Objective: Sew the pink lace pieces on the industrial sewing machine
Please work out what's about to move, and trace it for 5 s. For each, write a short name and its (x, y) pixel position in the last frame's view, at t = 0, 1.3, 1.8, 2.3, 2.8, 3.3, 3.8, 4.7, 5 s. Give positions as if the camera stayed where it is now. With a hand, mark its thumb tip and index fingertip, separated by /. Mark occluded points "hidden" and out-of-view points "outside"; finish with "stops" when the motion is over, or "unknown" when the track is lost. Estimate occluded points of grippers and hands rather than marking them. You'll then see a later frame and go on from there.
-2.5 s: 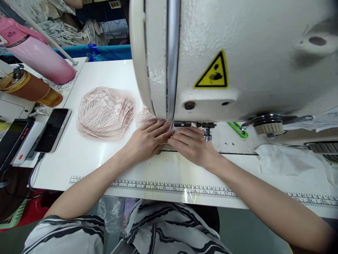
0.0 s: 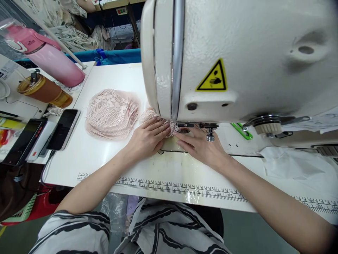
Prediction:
pink lace piece: (112, 113) (112, 113) (112, 113) (112, 113) (100, 108) (171, 155) (166, 148) (164, 144) (164, 144)
left hand: (163, 137)/(173, 130) (168, 137)/(174, 127) (168, 132)/(170, 123) (143, 101)/(149, 95) (86, 100)/(106, 110) (185, 165)/(186, 151) (176, 148)/(180, 135) (171, 140)/(178, 129) (171, 139)/(178, 128)
right hand: (180, 141)/(175, 134) (181, 137)/(176, 126) (185, 129)/(186, 126) (185, 131)/(192, 131) (185, 129)/(186, 124) (191, 129)/(184, 128) (192, 133)/(180, 137) (190, 131)/(181, 133) unknown

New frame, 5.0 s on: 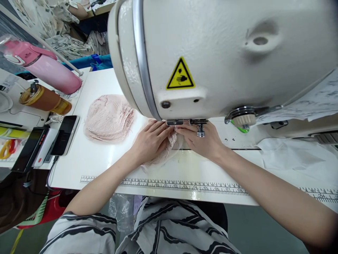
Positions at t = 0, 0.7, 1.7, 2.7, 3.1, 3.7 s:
pink lace piece: (161, 143) (157, 140) (159, 138) (156, 132) (156, 130) (158, 130)
left hand: (167, 138)/(173, 127) (146, 164)/(154, 159) (164, 140)/(174, 135) (154, 139)/(172, 130) (155, 138)/(171, 128) (158, 137)/(171, 126)

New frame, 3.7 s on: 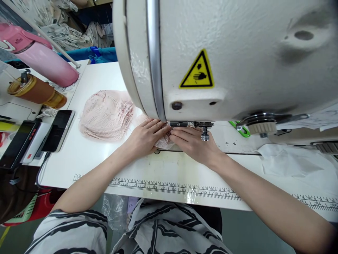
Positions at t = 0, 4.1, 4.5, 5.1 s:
pink lace piece: (157, 130) (151, 124) (152, 122) (157, 130)
left hand: (158, 137)/(171, 127) (164, 136)/(166, 134) (162, 137)/(167, 129) (166, 145)/(160, 148)

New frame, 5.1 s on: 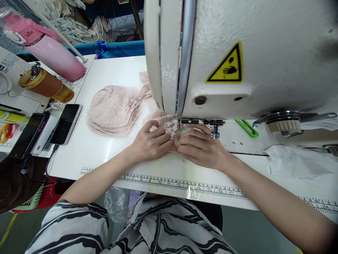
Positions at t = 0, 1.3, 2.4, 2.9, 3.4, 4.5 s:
pink lace piece: (164, 127) (164, 130) (162, 125) (161, 122) (162, 120) (157, 117)
left hand: (173, 142)/(166, 145) (168, 144)/(179, 131) (173, 142)/(182, 129) (175, 140)/(181, 128) (170, 138)/(177, 131) (172, 134)/(177, 126)

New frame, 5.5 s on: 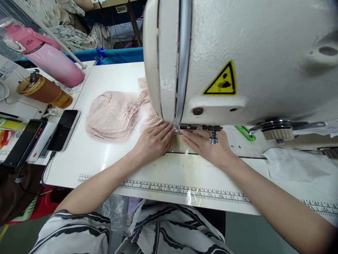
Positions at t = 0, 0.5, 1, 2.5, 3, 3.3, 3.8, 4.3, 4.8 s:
pink lace piece: (155, 121) (156, 121) (155, 120) hidden (157, 110) stops

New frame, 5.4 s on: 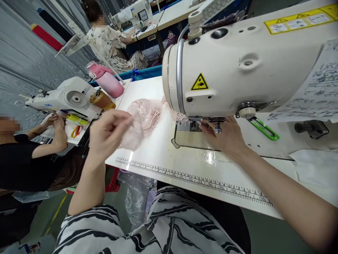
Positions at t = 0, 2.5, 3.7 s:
pink lace piece: (131, 133) (183, 151) (183, 139)
left hand: (132, 120)/(130, 118) (189, 137)/(195, 129) (181, 141)/(187, 145)
right hand: (201, 125)/(203, 127) (205, 130)/(197, 131) (195, 143)/(193, 140)

